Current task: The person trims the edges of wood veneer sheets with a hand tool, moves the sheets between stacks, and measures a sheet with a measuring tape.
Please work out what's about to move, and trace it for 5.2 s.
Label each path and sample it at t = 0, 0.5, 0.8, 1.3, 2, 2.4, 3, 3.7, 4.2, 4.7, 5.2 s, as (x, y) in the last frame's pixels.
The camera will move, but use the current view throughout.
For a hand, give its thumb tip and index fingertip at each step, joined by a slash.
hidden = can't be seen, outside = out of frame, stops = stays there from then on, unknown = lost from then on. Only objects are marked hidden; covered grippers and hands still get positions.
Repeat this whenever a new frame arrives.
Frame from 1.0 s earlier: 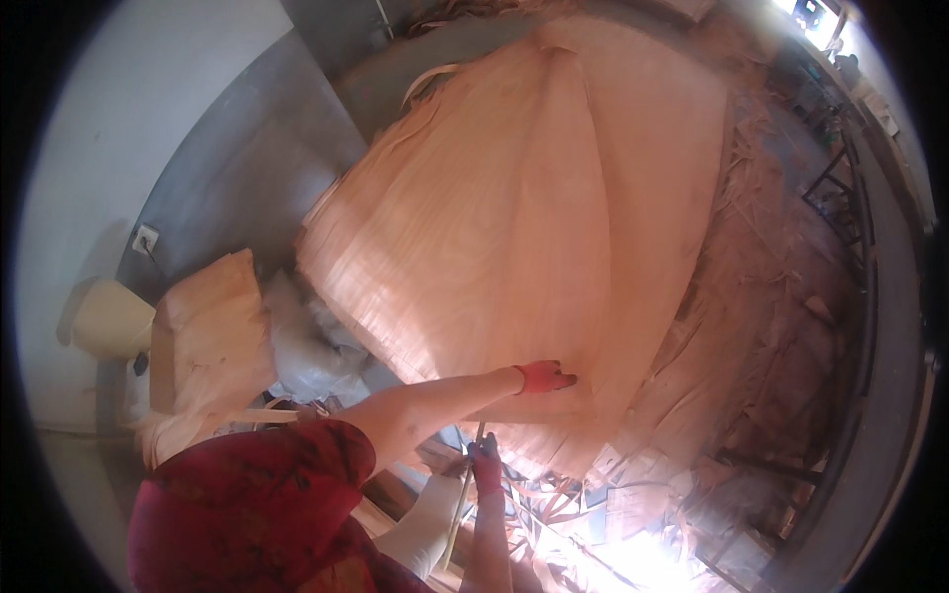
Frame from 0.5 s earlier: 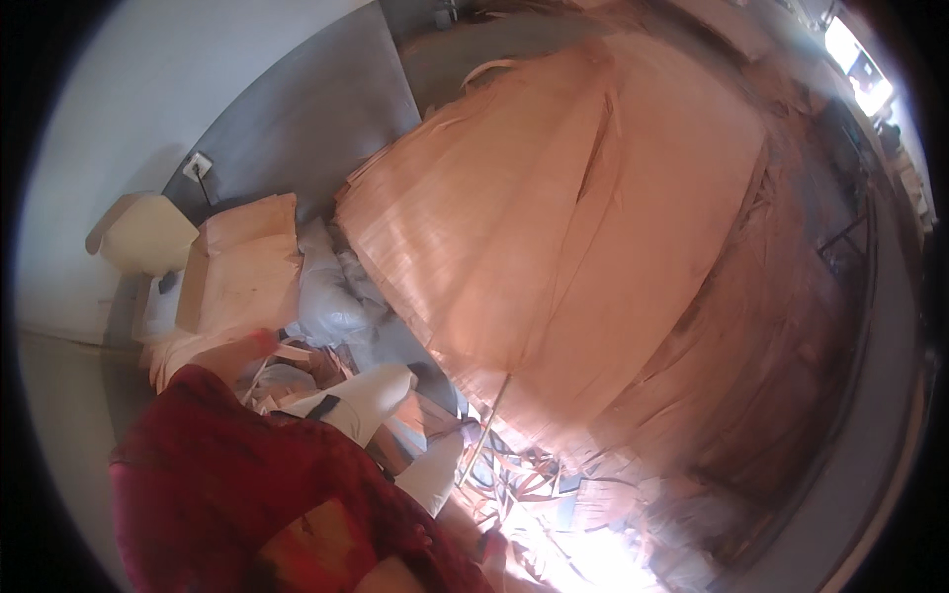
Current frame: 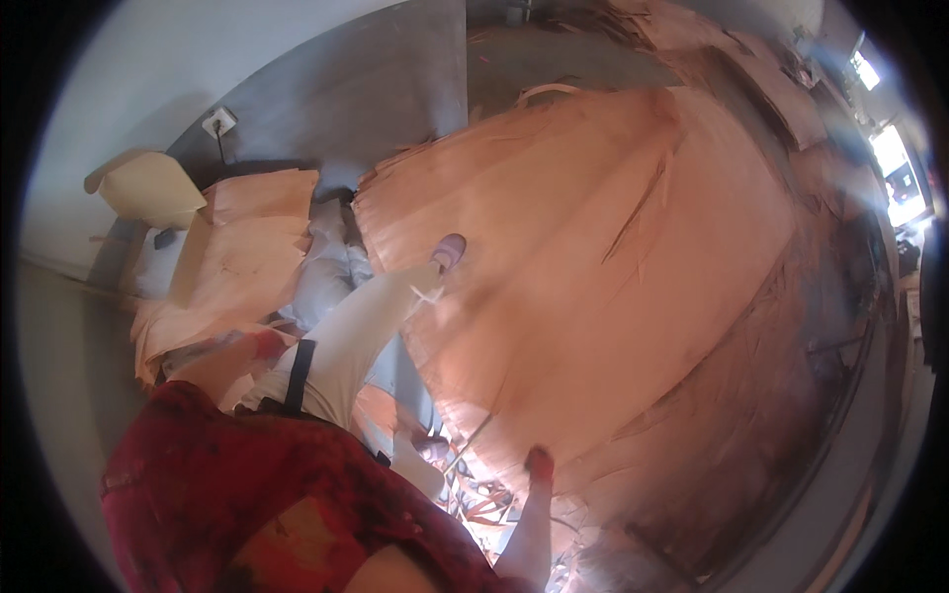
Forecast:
large split wood veneer sheet: (641, 282) (641, 282) (641, 282) (641, 282) (688, 210) (690, 206) (699, 240) (689, 265) (575, 330) stops
left hand: (284, 354)/(283, 353) (404, 17)/(403, 21) outside/(372, 1) (356, 5)/(351, 7) outside outside outside outside outside outside outside
right hand: (529, 451)/(529, 449) (588, 322)/(590, 326) (562, 311)/(562, 315) (622, 186)/(622, 193) (655, 137)/(658, 143) (668, 135)/(671, 139) (688, 200)/(688, 205) (673, 212)/(669, 223) (653, 223)/(655, 233) (503, 293)/(497, 297) (455, 434)/(456, 436)

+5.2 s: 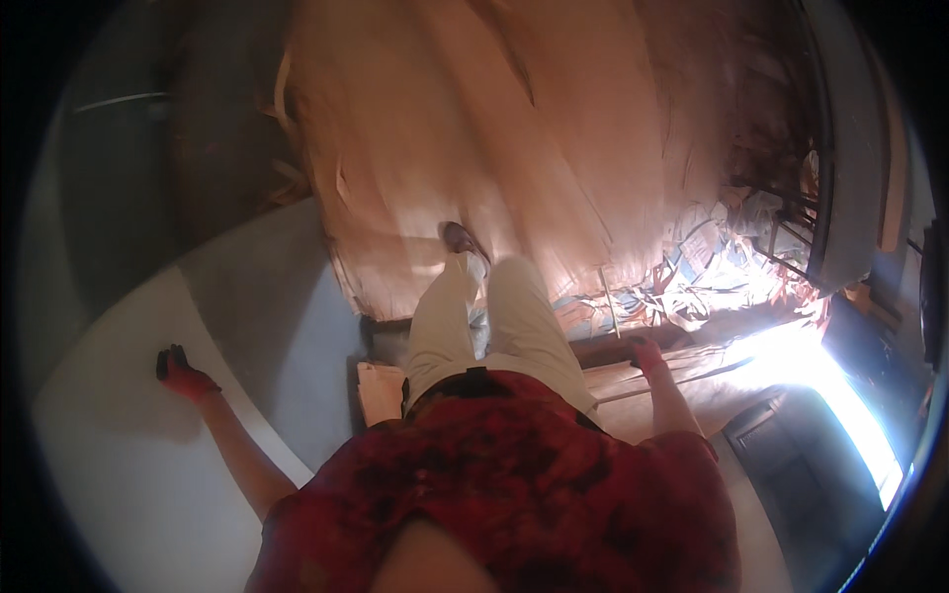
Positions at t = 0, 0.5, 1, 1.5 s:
left hand: (172, 352)/(172, 348) (313, 397)/(304, 393) (528, 328)/(520, 319) (603, 270)/(601, 257)
right hand: (630, 342)/(628, 336) (652, 325)/(652, 316) (622, 353)/(628, 340) (606, 336)/(617, 320)

